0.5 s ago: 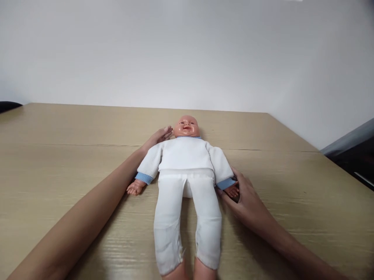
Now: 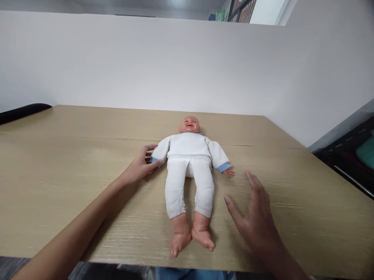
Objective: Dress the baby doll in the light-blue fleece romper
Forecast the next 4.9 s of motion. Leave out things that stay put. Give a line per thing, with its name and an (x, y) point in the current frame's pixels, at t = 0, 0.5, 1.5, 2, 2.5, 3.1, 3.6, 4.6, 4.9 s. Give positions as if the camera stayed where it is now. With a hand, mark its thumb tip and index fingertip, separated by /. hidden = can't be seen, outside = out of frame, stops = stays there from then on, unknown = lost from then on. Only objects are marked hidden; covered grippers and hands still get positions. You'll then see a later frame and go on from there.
light-blue fleece romper: (190, 274) (190, 274) outside outside outside (183, 224) (196, 181) (190, 173) (195, 171)
left hand: (163, 162)/(157, 150) outside outside/(233, 273) outside outside (200, 214)/(214, 193) (178, 171)/(185, 166) (157, 193)/(175, 180) (167, 181)/(169, 180)
right hand: (230, 197)/(246, 174) outside/(227, 269) outside/(242, 259) outside unknown

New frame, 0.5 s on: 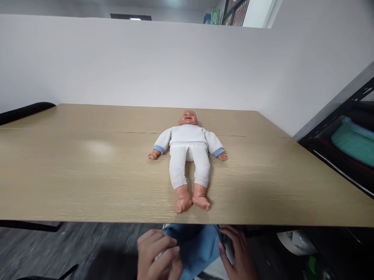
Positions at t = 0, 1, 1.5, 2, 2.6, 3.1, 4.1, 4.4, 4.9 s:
light-blue fleece romper: (195, 247) (207, 261) (204, 264) (207, 259) (186, 179) (195, 153) (190, 149) (194, 147) (194, 178)
left hand: (172, 245)/(179, 242) (216, 249)/(227, 238) (212, 256)/(219, 246) outside (198, 166)/(208, 153) (181, 144)/(186, 144) (167, 159)/(179, 153) (173, 152)/(174, 152) (186, 196)/(185, 175)
right hand: (223, 244)/(222, 234) (240, 248)/(235, 231) (230, 270)/(223, 252) unknown

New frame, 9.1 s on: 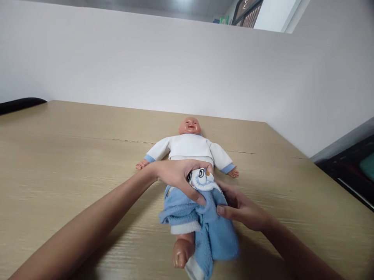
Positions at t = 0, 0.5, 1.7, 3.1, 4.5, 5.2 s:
light-blue fleece romper: (203, 215) (204, 214) (207, 219) (209, 222) (212, 234) (214, 230)
left hand: (204, 207)/(208, 183) (204, 206)/(206, 194) (210, 220)/(216, 223) (207, 236)/(212, 233) (210, 225)/(206, 209) (205, 234)/(213, 204)
right hand: (218, 210)/(205, 196) (224, 214)/(218, 196) (227, 223)/(207, 215) (226, 223)/(222, 204) (223, 237)/(219, 217) (218, 239)/(225, 215)

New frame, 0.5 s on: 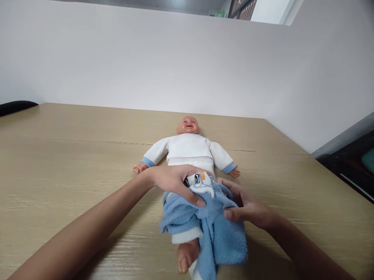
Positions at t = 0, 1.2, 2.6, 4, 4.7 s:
light-blue fleece romper: (206, 219) (209, 225) (210, 229) (215, 239) (216, 236)
left hand: (205, 212)/(207, 198) (212, 228)/(219, 230) (210, 246)/(214, 241) (212, 231)/(207, 213) (207, 241)/(215, 208)
right hand: (227, 219)/(219, 199) (230, 229)/(209, 219) (229, 229)/(224, 207) (226, 242)/(221, 220) (221, 244)/(228, 218)

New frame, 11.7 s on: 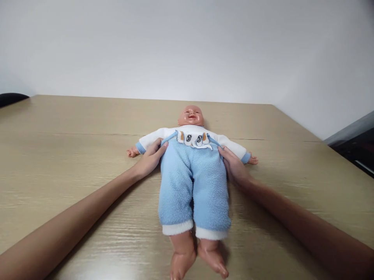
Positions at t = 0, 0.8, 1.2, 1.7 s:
left hand: (171, 143)/(171, 148) (168, 139)/(170, 144) (167, 138)/(168, 143) (167, 138)/(167, 139)
right hand: (218, 146)/(216, 151) (222, 145)/(224, 152) (224, 139)/(227, 145) (194, 117)/(196, 120)

